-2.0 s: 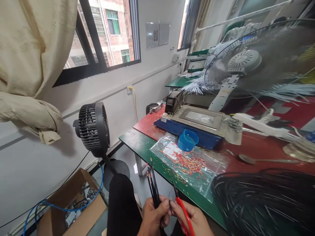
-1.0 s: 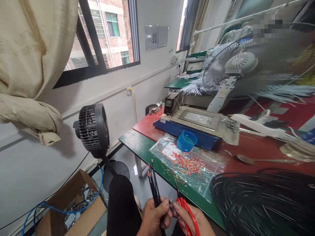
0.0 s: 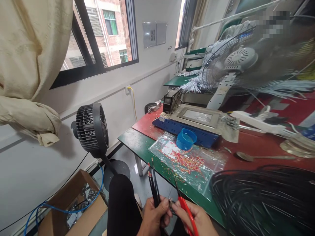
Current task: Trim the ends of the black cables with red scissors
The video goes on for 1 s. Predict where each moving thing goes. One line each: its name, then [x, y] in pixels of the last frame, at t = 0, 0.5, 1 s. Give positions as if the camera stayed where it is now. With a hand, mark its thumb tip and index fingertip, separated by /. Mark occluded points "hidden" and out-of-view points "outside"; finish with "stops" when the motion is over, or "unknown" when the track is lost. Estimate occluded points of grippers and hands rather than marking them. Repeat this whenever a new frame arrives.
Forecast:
right hand: [171, 204]/[175, 215] [177, 197]/[178, 209] [176, 198]/[174, 206]

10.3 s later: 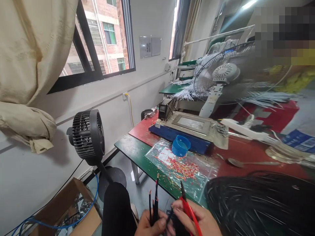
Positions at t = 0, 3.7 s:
red-handled scissors: [188, 208] [177, 215]
bunch of black cables with stripped ends: [155, 210] [151, 205]
left hand: [165, 219]/[168, 221] [162, 208]/[162, 218]
right hand: [172, 208]/[174, 215] [169, 205]/[169, 226]

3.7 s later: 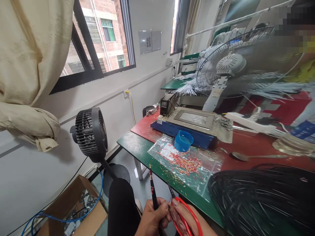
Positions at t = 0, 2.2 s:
red-handled scissors: [181, 208] [188, 206]
right hand: [173, 199]/[173, 219] [176, 208]/[179, 211]

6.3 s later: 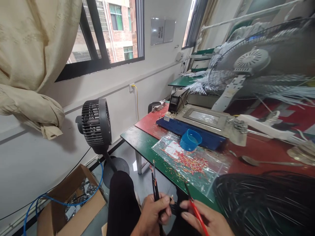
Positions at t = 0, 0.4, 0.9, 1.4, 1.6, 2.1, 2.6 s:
red-handled scissors: [194, 208] [188, 200] [188, 202] stops
bunch of black cables with stripped ends: [156, 192] [163, 198] [160, 196] [163, 199] [163, 199] [165, 202] [161, 198]
left hand: [169, 195]/[171, 203] [177, 203]/[176, 211] [175, 200]/[174, 206] [178, 206]/[177, 212] [178, 204]/[177, 211] [178, 210]/[179, 214] [175, 201]/[174, 204]
right hand: [183, 213]/[182, 211] [175, 196]/[173, 201] [176, 199]/[169, 198] [180, 196]/[173, 202] [181, 197]/[174, 199] [182, 200]/[174, 202] [180, 206]/[174, 200]

